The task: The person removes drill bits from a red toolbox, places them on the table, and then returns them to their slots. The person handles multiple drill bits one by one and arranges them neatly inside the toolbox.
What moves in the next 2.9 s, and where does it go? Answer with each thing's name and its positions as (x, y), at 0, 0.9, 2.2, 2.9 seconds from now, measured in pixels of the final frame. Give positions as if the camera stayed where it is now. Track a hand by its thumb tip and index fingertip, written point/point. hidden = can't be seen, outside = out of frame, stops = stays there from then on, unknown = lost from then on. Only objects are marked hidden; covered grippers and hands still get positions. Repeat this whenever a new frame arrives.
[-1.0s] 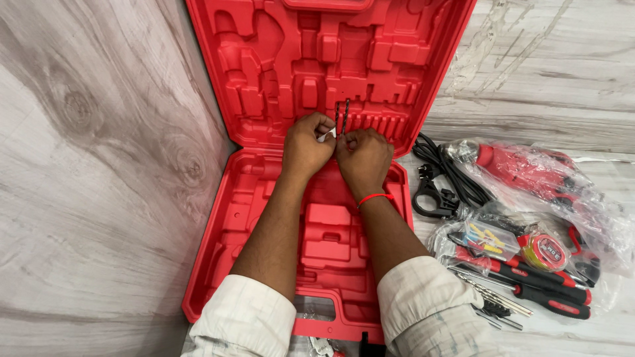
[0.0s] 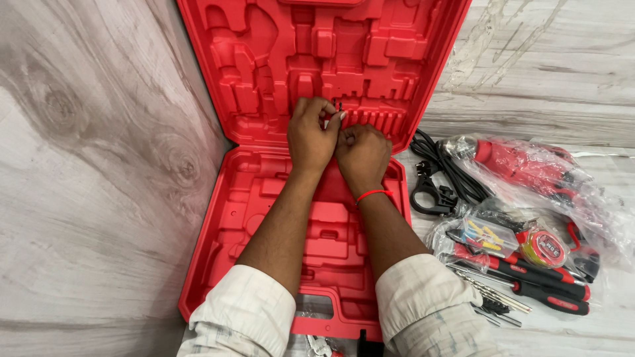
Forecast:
left hand: (343, 113)/(331, 113) (343, 111)/(319, 105) (343, 108)/(321, 113) (341, 108)/(322, 116)
right hand: (344, 135)/(347, 139) (345, 136)/(374, 111) (344, 137)/(367, 110) (344, 135)/(365, 111)

